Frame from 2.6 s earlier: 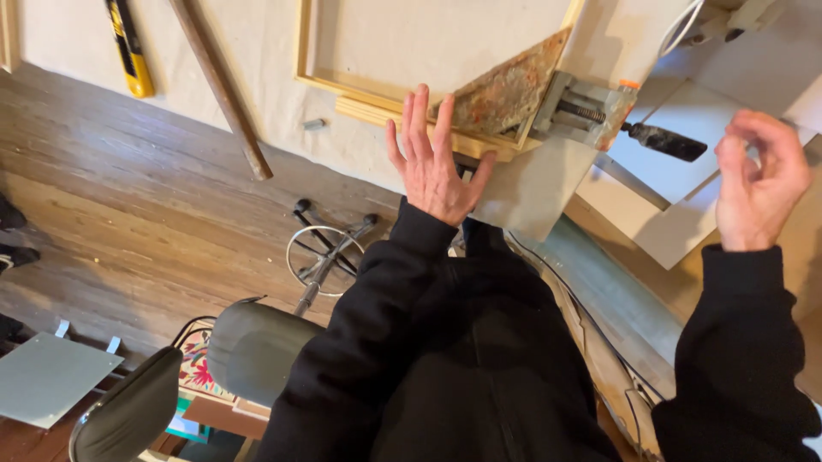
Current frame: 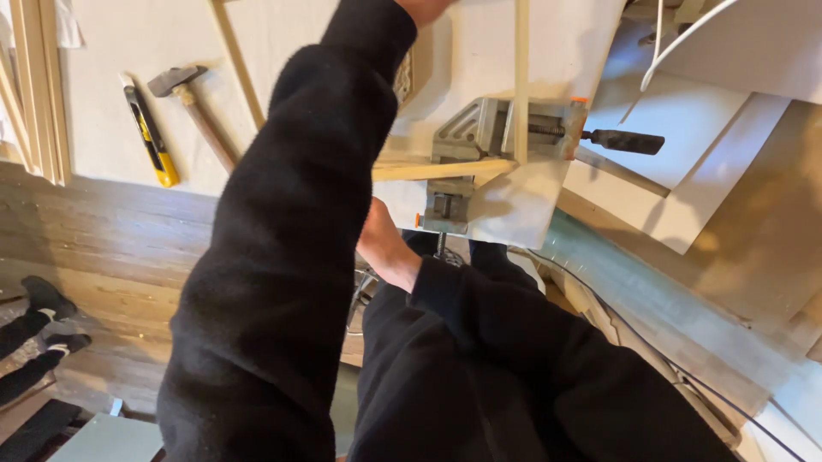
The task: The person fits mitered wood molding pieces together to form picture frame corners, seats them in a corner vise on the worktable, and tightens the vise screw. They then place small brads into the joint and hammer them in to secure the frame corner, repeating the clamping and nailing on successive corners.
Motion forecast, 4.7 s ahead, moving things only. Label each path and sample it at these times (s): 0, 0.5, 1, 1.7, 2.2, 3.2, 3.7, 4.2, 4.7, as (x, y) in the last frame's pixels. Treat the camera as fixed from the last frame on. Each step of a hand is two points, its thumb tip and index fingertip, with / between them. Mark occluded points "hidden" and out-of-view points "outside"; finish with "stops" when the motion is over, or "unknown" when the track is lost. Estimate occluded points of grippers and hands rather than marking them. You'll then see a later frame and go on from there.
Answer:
paint-stained triangular block: hidden hidden hidden (447, 79) (486, 104) (460, 119) (450, 130) stops
short mitered wood strip: (404, 156) (404, 156) (404, 156) (404, 156) (404, 156) (381, 147) (376, 157) stops
right hand: (332, 226)/(342, 221) (333, 233)/(336, 226) (344, 238)/(341, 229) (513, 53)/(535, 32) (520, 54)/(541, 35) (472, 144)/(451, 93) (473, 156)/(432, 117) (473, 158)/(434, 114) (467, 139)/(435, 107)

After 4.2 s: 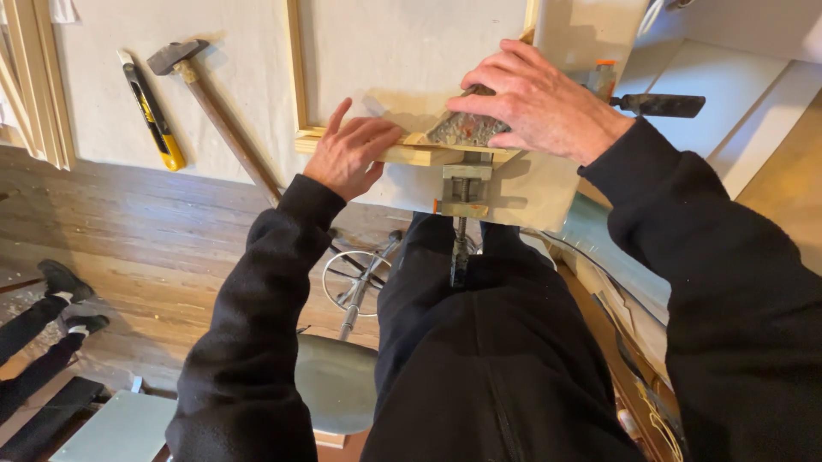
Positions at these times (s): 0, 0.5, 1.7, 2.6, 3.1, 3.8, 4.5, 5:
light wooden picture frame: (411, 54) (406, 58) (404, 69) (397, 69) (397, 64) (404, 64) (410, 54) (404, 46)
paint-stained triangular block: (469, 124) (467, 122) (487, 110) (482, 111) (485, 111) (489, 112) (500, 108) (498, 97)
short mitered wood strip: (396, 153) (395, 163) (432, 164) (437, 167) (449, 164) (454, 158) (419, 169) (476, 129)
black vise screw handle: (459, 262) (459, 262) (454, 268) (446, 270) (442, 272) (442, 275) (444, 263) (444, 263)
left hand: (377, 162)/(396, 134) (377, 168)/(393, 147) (463, 191)/(472, 180) (464, 187)/(468, 180) (466, 185)/(471, 177) (468, 183)/(470, 177) (477, 189)/(493, 161) (487, 182)/(507, 151)
right hand: (493, 152)/(453, 106) (487, 132)/(453, 97) (460, 274)/(467, 263) (444, 275)/(449, 264) (451, 273)/(440, 268) (458, 269)/(428, 262) (519, 245)/(507, 240) outside

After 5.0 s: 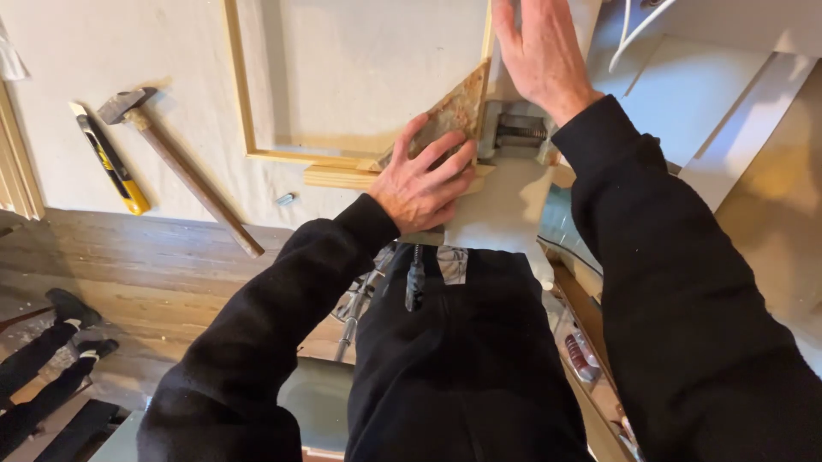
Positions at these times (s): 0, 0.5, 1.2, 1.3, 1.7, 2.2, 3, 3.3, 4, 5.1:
light wooden picture frame: (362, 71) (363, 71) (360, 74) (358, 76) (356, 79) (356, 81) (369, 66) (367, 80) (342, 83) (339, 80)
paint-stained triangular block: (452, 118) (453, 116) (454, 112) (452, 115) (450, 113) (447, 116) (463, 105) (470, 105) (458, 103) (435, 128)
short mitered wood strip: (372, 177) (375, 173) (370, 171) (372, 173) (367, 174) (373, 178) (373, 174) (470, 193) (463, 192) (392, 193)
black vise screw handle: hidden hidden (616, 136) (619, 137) (609, 133) (612, 128) (582, 143) (591, 182) stops
left hand: (449, 204)/(465, 172) (450, 199)/(466, 169) (451, 199)/(466, 169) (450, 201)/(466, 166) (450, 199)/(465, 167) (449, 194)/(465, 163) (458, 198)/(464, 169) (450, 209)/(468, 177) (453, 210)/(470, 176) (331, 177)/(354, 163)
right hand: outside (523, 27)/outside (613, 122)/(599, 140) (609, 128)/(601, 140) (619, 152)/(613, 123) (611, 129)/(611, 135) (591, 140)/(611, 131) (464, 274)/(440, 274) (444, 302)/(419, 289) (442, 215)/(457, 196)

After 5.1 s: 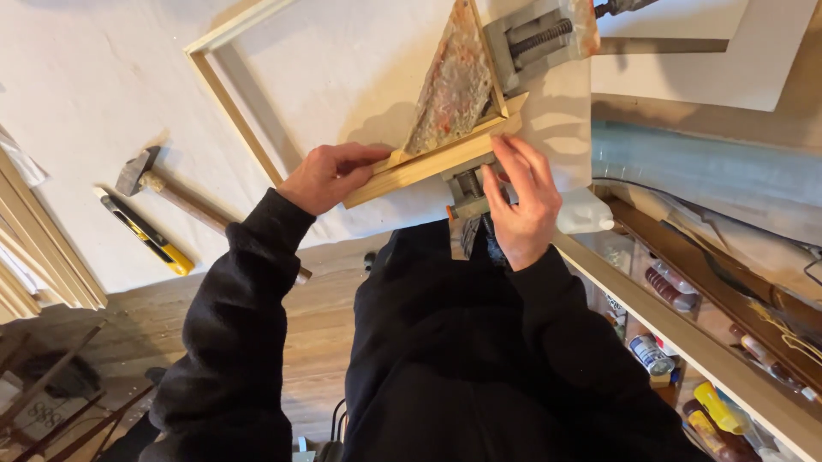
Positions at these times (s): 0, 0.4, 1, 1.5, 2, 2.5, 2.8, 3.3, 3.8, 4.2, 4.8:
light wooden picture frame: (347, 83) (347, 83) (347, 83) (347, 83) (347, 83) (365, 63) (373, 62) (368, 63) (370, 62) (370, 58) (373, 53)
paint-stained triangular block: (452, 90) (452, 90) (452, 90) (452, 90) (452, 90) (463, 44) (462, 43) (453, 44) stops
short mitered wood strip: (430, 164) (429, 164) (421, 165) (420, 164) (423, 156) (487, 135) (470, 138) (461, 137) (465, 135) (452, 141) (450, 140)
left hand: (367, 171)/(385, 152) (371, 169)/(388, 153) (373, 166)/(385, 154) (373, 162)/(384, 149) (375, 158)/(388, 142) (471, 140)/(505, 100) (474, 145)/(511, 95) (469, 143)/(501, 109) (468, 144)/(501, 107) (467, 142)/(498, 105) (470, 142)/(504, 101)
right hand: (487, 167)/(496, 139) (488, 164)/(489, 140) (494, 160)/(502, 137) (498, 115)/(511, 114) (501, 108)/(510, 110) (504, 111)/(515, 111) (505, 112)/(512, 110) (513, 105)/(509, 110) (533, 108)/(513, 112) (532, 213)/(541, 193) (515, 236)/(497, 245)

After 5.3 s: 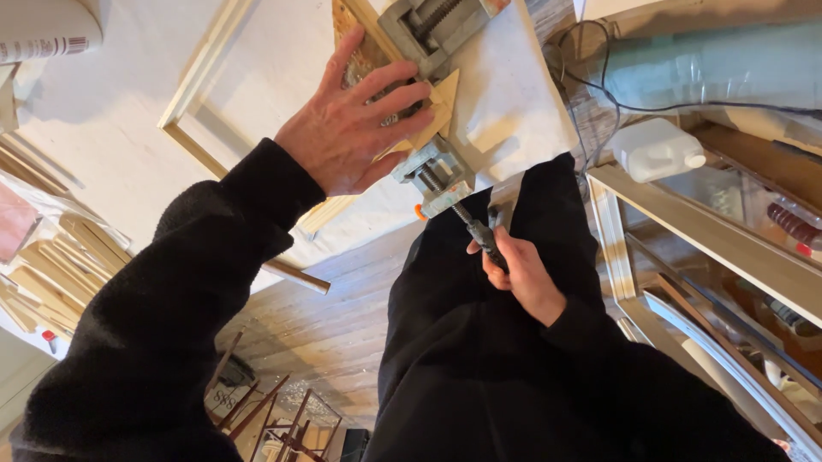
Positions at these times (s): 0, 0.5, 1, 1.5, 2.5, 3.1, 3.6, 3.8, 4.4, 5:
light wooden picture frame: (293, 96) (286, 107) (277, 117) (282, 110) (290, 167) stops
paint-stained triangular block: (362, 62) (362, 66) (380, 60) (376, 77) (365, 125) stops
short mitered wood strip: (383, 160) (377, 175) (355, 208) stops
small metal strip of brads: hidden hidden hidden (322, 225) (322, 225) (322, 225) (322, 225) (338, 234) (407, 274) (405, 294)
black vise screw handle: (488, 244) (477, 238) (485, 232) (465, 240) hidden hidden (413, 330) stops
left hand: (404, 164)/(428, 116) (403, 164)/(420, 118) (418, 170)/(427, 127) (427, 171)/(433, 102) (469, 170)/(436, 145) (437, 172)/(414, 148) (323, 260)/(290, 256) (322, 246)/(316, 243) (380, 318)/(383, 301) (383, 324)/(392, 313)
right hand: (500, 233)/(476, 250) (463, 243)/(471, 236) (473, 241)/(488, 255) (450, 251)/(470, 245) (434, 139)/(455, 139) (500, 153)/(520, 152) (488, 133)/(518, 142) (425, 230)/(434, 223) (364, 337)/(342, 342) (380, 335)/(358, 337)

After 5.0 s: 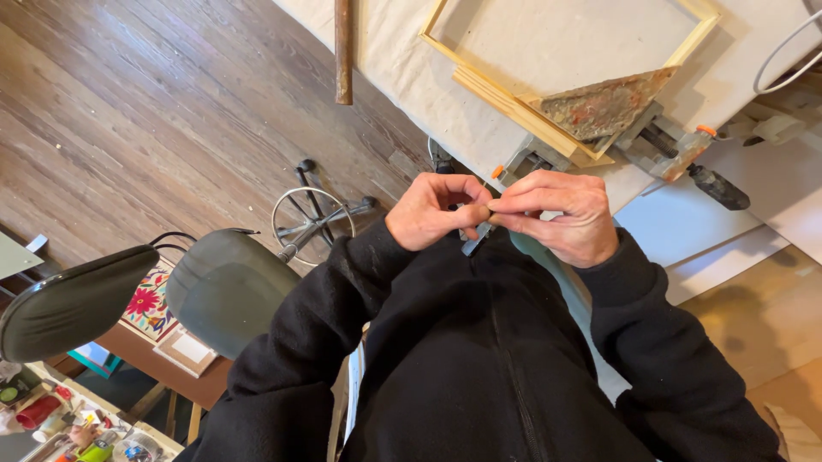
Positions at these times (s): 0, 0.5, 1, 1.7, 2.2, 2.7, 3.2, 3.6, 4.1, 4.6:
wooden-handled hammer: (343, 45) (343, 45) (343, 45) (343, 45) (343, 45) (343, 45) (343, 45) outside (768, 145) (682, 163)
small metal strip of brads: (485, 209) (492, 218) (436, 125) (423, 86) stops
tiny brad nail: hidden (499, 221) (524, 188) (528, 177) (521, 184) (492, 211) (495, 209) (532, 195) (575, 178) (613, 162)
left hand: (485, 211)/(489, 212) (490, 216)/(499, 215) (437, 130)/(434, 118) (513, 187)/(520, 162) (512, 186)/(511, 172) (480, 205)/(485, 198) (312, 68)/(312, 68) (325, 42)/(319, 42) (595, 184)/(602, 170) (592, 174)/(605, 161)
right hand: (499, 218)/(498, 201) (507, 225)/(511, 212) (538, 190)/(527, 190) (548, 177)/(539, 189) (537, 184)/(530, 195) (499, 215)/(501, 205) (507, 218)/(506, 203) (504, 221)/(501, 210) (735, 117)/(731, 87) (622, 163)/(642, 164)

